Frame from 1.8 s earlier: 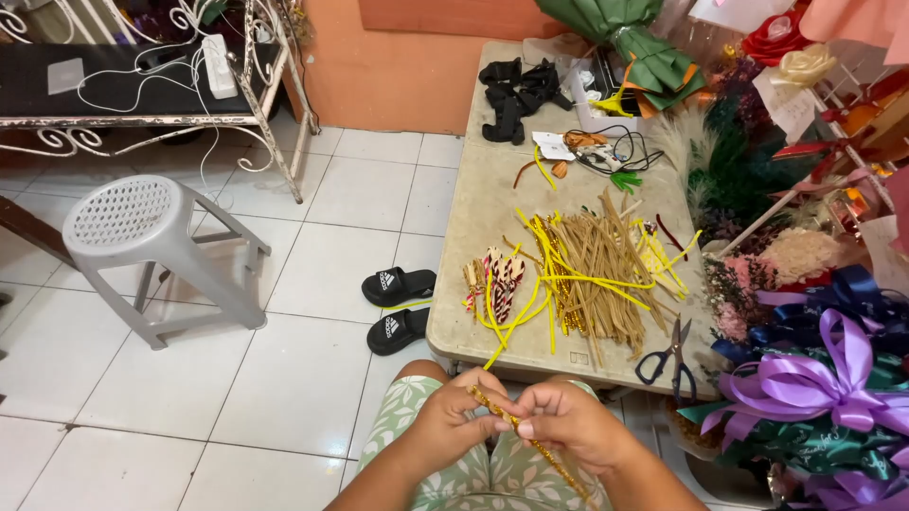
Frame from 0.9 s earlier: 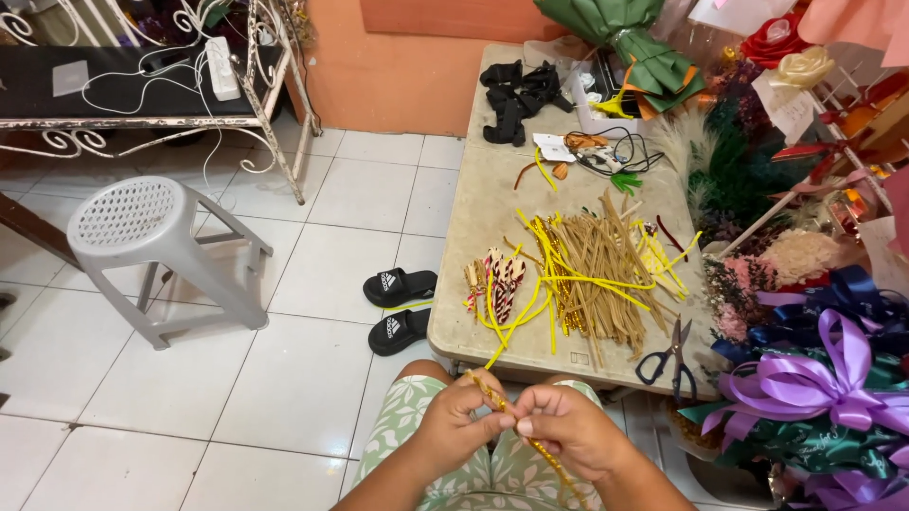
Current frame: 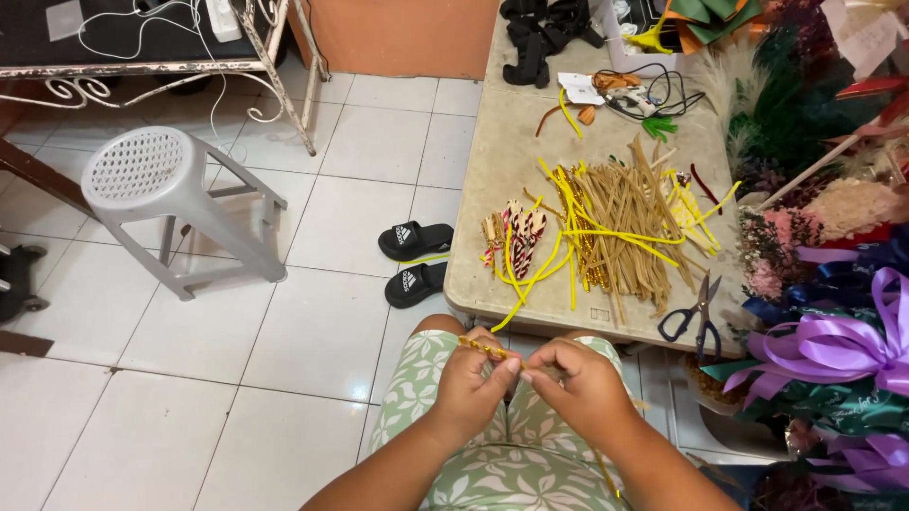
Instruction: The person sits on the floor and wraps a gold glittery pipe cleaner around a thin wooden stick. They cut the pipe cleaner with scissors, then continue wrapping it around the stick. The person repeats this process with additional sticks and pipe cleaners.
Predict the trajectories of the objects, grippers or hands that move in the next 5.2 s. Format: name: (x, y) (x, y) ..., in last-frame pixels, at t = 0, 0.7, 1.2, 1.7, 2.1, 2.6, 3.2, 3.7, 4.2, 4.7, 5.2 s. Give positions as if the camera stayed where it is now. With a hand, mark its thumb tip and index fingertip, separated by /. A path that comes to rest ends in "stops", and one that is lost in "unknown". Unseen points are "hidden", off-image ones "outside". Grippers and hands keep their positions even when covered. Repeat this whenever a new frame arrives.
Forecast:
gold and tan twisted pipe cleaner: (537, 378) (537, 393) (539, 402) (525, 371) (525, 377) (543, 396) (517, 364) (513, 367) (529, 389) (501, 355) (514, 382)
left hand: (514, 358)/(518, 366) (519, 367)/(524, 362) (530, 390)/(535, 384) (516, 364)/(520, 362) (524, 375)/(530, 369) (526, 388)/(535, 357) (514, 359)/(515, 360) (517, 367)/(524, 362) (528, 388)/(538, 380) (512, 357)/(512, 360) (530, 388)/(530, 384)
right hand: (527, 374)/(531, 370) (527, 383)/(531, 377) (531, 399)/(536, 394) (531, 375)/(529, 373) (530, 389)/(533, 381) (535, 393)/(538, 386) (534, 372)/(535, 372) (530, 384)/(532, 377) (534, 401)/(537, 393) (527, 372)/(532, 374) (532, 398)/(532, 392)

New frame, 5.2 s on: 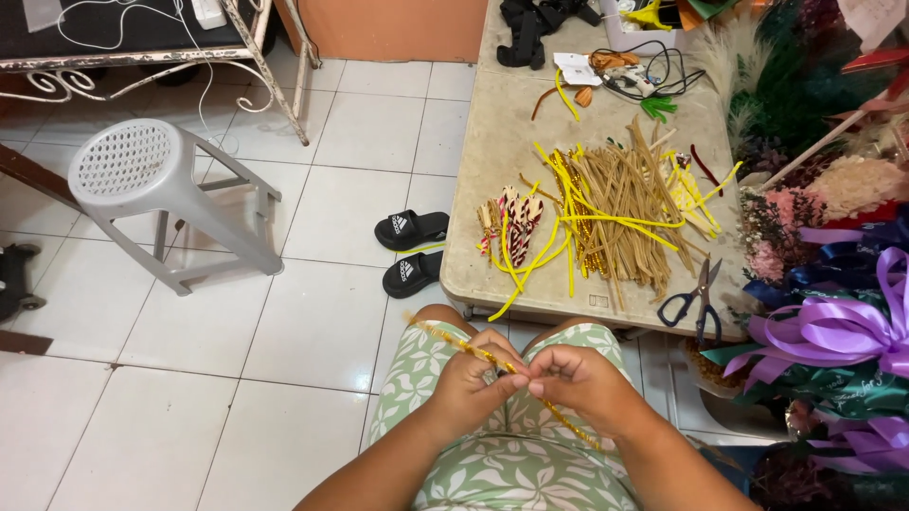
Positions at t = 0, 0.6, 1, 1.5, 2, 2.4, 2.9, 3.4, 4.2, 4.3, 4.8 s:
gold and tan twisted pipe cleaner: (511, 370) (498, 353) (497, 357) (503, 358) (468, 332) (495, 361) (466, 332) (451, 334) (454, 337) (447, 326) (482, 353)
left hand: (527, 376)/(526, 373) (518, 366)/(518, 360) (522, 369)/(527, 364) (518, 372)/(525, 345) (509, 347)/(506, 359) (523, 379)/(530, 370) (513, 361)/(516, 351) (512, 348)/(510, 362) (518, 360)/(519, 360) (513, 350)/(514, 360) (525, 380)/(530, 373)
right hand: (530, 386)/(530, 380) (526, 375)/(529, 375) (527, 382)/(530, 377) (527, 379)/(532, 376) (527, 360)/(530, 362) (527, 389)/(529, 381) (530, 373)/(533, 368) (526, 361)/(526, 359) (530, 373)/(532, 366) (527, 362)/(531, 366) (532, 389)/(534, 385)

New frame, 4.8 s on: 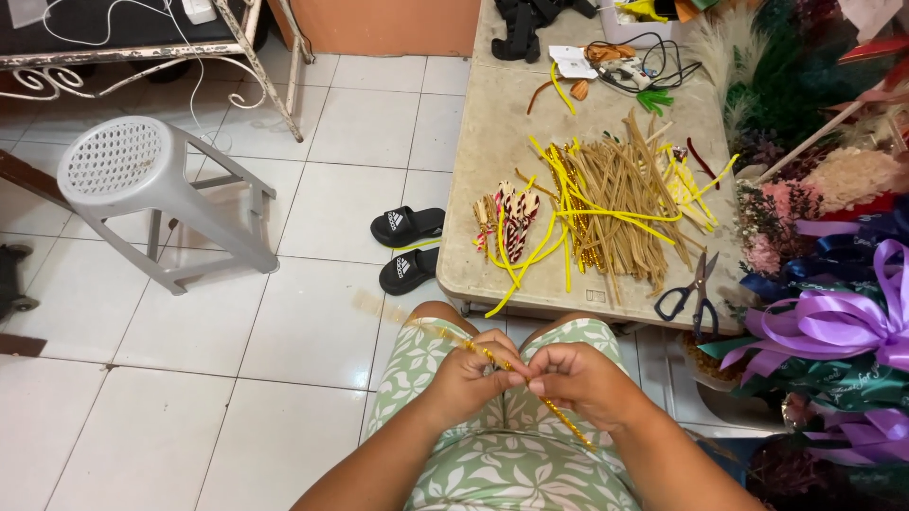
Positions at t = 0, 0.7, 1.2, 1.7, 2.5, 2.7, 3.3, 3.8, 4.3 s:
gold and tan twisted pipe cleaner: (480, 351) (487, 355) (442, 322) (454, 328) (441, 331) (432, 326) (441, 315) (421, 332) (438, 327)
left hand: (523, 378)/(528, 370) (523, 382)/(532, 364) (505, 347)/(503, 355) (514, 363)/(515, 352) (518, 367)/(527, 347) (520, 367)/(526, 362) (512, 346)/(512, 356) (517, 361)/(520, 357) (518, 370)/(520, 353)
right hand: (530, 386)/(532, 382) (529, 387)/(535, 385) (525, 360)/(533, 362) (526, 370)/(531, 366) (528, 366)/(532, 370) (523, 376)/(528, 374) (524, 356)/(526, 360) (523, 371)/(525, 367) (526, 369)/(532, 366)

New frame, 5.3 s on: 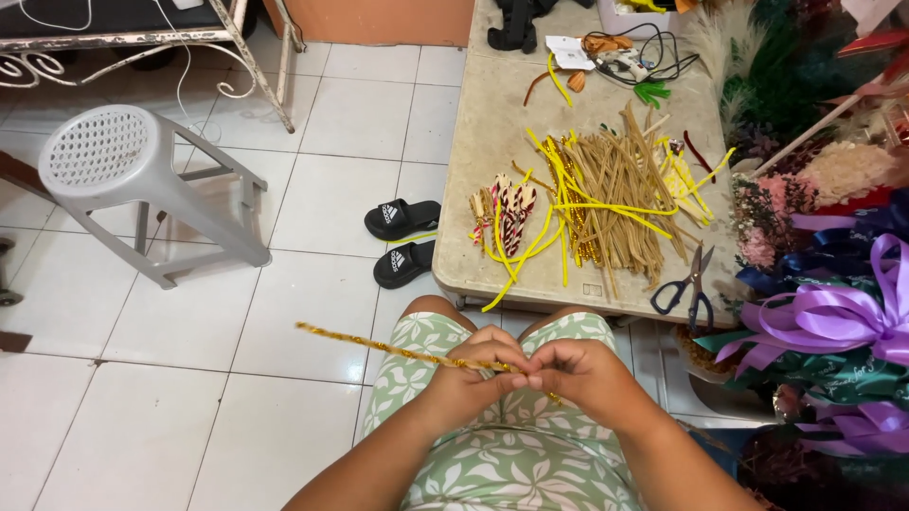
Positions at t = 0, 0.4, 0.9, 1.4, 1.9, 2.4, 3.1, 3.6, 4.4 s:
gold and tan twisted pipe cleaner: (429, 359) (404, 371) (411, 368) (416, 329) (405, 386) (423, 345) (384, 415) (436, 339) (387, 395)
left hand: (526, 378)/(530, 366) (517, 359)/(512, 365) (527, 386)/(530, 375) (516, 362)/(507, 371) (529, 387)/(532, 378) (518, 363)/(511, 373) (523, 382)/(521, 378) (512, 363)/(502, 376) (518, 375)/(515, 367)

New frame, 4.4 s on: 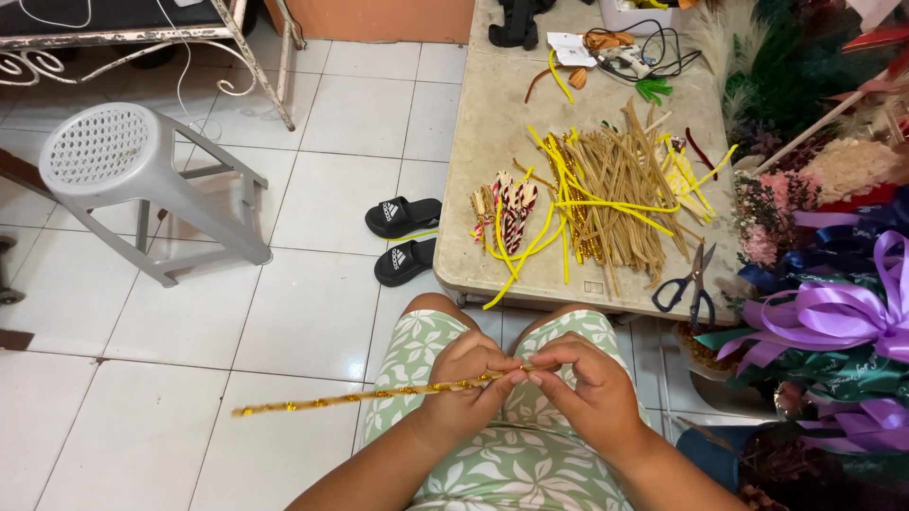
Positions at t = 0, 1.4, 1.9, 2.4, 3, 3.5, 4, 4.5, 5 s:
gold and tan twisted pipe cleaner: (389, 393) (368, 411) (388, 357) (376, 432) (448, 339) (381, 380) (470, 349) (399, 382) (441, 358)
left hand: (521, 372)/(517, 365) (522, 372)/(520, 371) (530, 382)/(531, 353) (530, 380)/(530, 371) (528, 370)/(526, 377) (520, 375)/(524, 367) (525, 366)/(514, 378) (510, 356)/(514, 355) (515, 373)/(514, 378)
right hand: (534, 373)/(534, 363) (540, 378)/(537, 370) (546, 368)/(543, 359) (541, 379)/(541, 370) (548, 373)/(541, 359) (542, 380)/(542, 372) (546, 376)/(535, 370) (542, 365)/(534, 358) (539, 386)/(530, 383)

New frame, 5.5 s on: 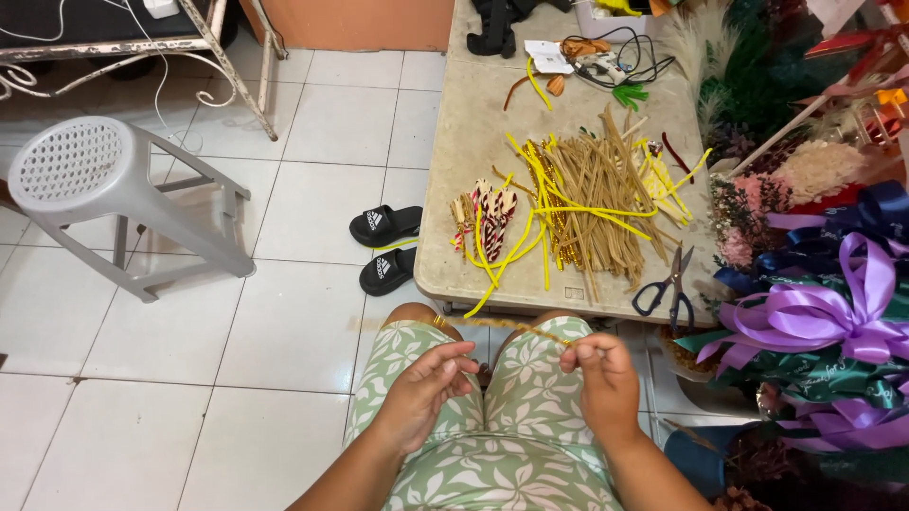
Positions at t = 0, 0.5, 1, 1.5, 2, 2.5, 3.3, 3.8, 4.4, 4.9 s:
gold and tan twisted pipe cleaner: (469, 322) (499, 232) stops
tan pipe cleaner: hidden (586, 248) (586, 244) (580, 265) (536, 340) (398, 360) (436, 294) (456, 300) (466, 298) (518, 327)
tan pipe cleaner: hidden hidden hidden hidden hidden hidden (597, 243) (672, 232) (707, 263) (590, 346)
yellow pipe cleaner: (596, 210) (596, 210) (596, 210) (596, 210) (596, 210) (596, 210) (596, 210) (589, 212) (608, 295) (610, 300)
left hand: (454, 363)/(470, 348) (485, 392)/(497, 389) (477, 395)/(487, 394) (473, 398)/(483, 398) (489, 401)/(497, 375) (448, 367)/(468, 364) (425, 355)/(435, 335) (432, 353)/(449, 340) (431, 355)/(451, 340) (468, 369)/(490, 354)
right hand: (585, 348)/(581, 347) (521, 294)/(527, 280) (586, 281)/(583, 274) (578, 313)/(571, 305) (597, 379)/(582, 364) (524, 308)/(532, 264) (606, 278)/(603, 270) (767, 252)/(787, 253) (805, 288)/(830, 290) (659, 340)/(669, 328)

